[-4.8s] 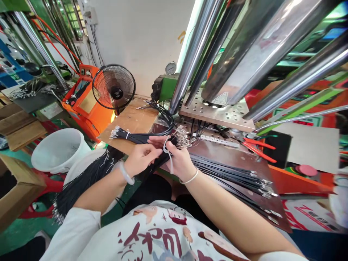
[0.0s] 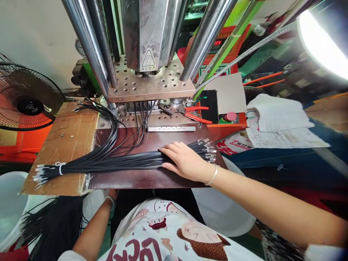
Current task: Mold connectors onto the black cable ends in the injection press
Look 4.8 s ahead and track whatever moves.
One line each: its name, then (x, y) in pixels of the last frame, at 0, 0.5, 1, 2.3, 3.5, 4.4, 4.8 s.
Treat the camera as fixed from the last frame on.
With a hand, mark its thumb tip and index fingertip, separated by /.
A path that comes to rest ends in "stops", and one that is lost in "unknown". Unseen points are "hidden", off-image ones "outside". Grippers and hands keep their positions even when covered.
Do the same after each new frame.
long black cable bundle with white tie: (128, 161) (125, 161) (165, 152) (148, 149) (137, 154) (142, 165) (141, 166)
slotted metal jig bar: (172, 128) (163, 129) (174, 148) stops
right hand: (159, 164)/(157, 151) (178, 126)/(174, 122) (235, 124)/(239, 122) unknown

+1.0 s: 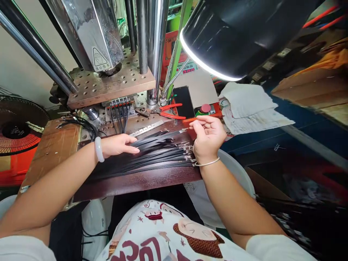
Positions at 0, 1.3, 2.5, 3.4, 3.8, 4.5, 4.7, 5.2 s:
long black cable bundle with white tie: (139, 156) (117, 156) (115, 162) (119, 172) (118, 173) (119, 173) (117, 173) (122, 172)
left hand: (143, 153)/(137, 154) (140, 133)/(145, 133) (137, 131)/(138, 129) (141, 146)/(145, 147) (139, 148)/(145, 149) (135, 150)/(144, 152) (137, 148)/(140, 150) (135, 151)/(141, 151)

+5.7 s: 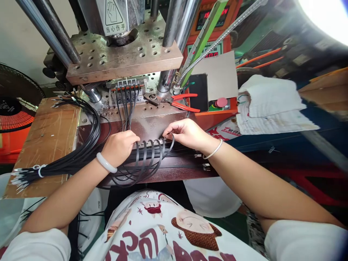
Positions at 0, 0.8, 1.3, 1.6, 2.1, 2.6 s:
long black cable bundle with white tie: (120, 161) (119, 158) (121, 163) (111, 164) (119, 163) (123, 160)
slotted metal jig bar: (127, 86) (127, 86) (127, 86) (127, 86) (127, 86) (136, 101)
left hand: (132, 140)/(139, 143) (136, 140)/(139, 142) (128, 143)/(134, 138) (103, 141)/(96, 139) (97, 107)/(96, 109) (123, 111)/(119, 108)
right hand: (167, 136)/(164, 139) (165, 140)/(162, 140) (172, 139)/(168, 137) (169, 131)/(171, 129) (161, 111)/(158, 113) (142, 88)/(145, 93)

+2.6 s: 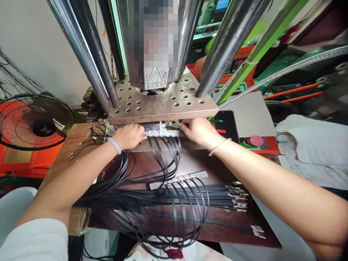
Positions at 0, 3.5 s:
slotted metal jig bar: (178, 180) (151, 125)
slotted metal jig bar: (162, 133) (173, 153)
left hand: (148, 141)/(143, 137) (138, 130)/(148, 122)
right hand: (170, 122)/(172, 126) (163, 130)/(155, 121)

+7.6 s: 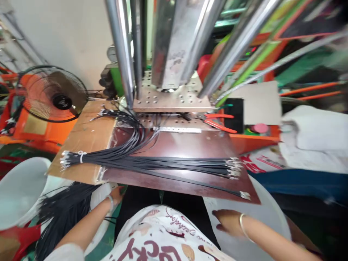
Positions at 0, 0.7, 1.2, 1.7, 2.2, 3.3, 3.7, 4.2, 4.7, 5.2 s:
long black cable bundle with white tie: (147, 162) (145, 155) (161, 156) (157, 155) (156, 154) (146, 157) (147, 161) (151, 162) stops
left hand: (131, 195)/(132, 190) (174, 162)/(172, 152) (192, 160)/(176, 155) (200, 159)/(184, 155) (211, 141)/(219, 146) (183, 142)/(188, 146) (186, 148)/(189, 153) (179, 143)/(184, 146) (180, 144)/(185, 149) (174, 146)/(175, 148)
right hand: (207, 215)/(206, 210) (219, 141)/(217, 136) (250, 169)/(249, 164) (201, 150)/(195, 143) (189, 131)/(186, 127) (199, 146)/(195, 148) (194, 151)/(190, 153) (207, 147)/(202, 146) (220, 143)/(212, 141) (214, 149)/(205, 150)

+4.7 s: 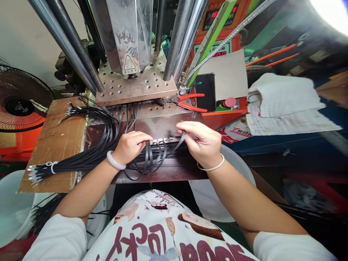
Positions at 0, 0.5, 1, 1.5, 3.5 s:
slotted metal jig bar: hidden hidden hidden (132, 92) (153, 110)
left hand: (146, 138)/(153, 142) (143, 141)/(146, 141) (142, 140)/(146, 143) (142, 144)/(150, 141) (130, 103)/(135, 119)
right hand: (182, 130)/(175, 130) (179, 137)/(171, 139) (176, 139)/(169, 140) (179, 137)/(174, 142) (221, 128)/(218, 134)

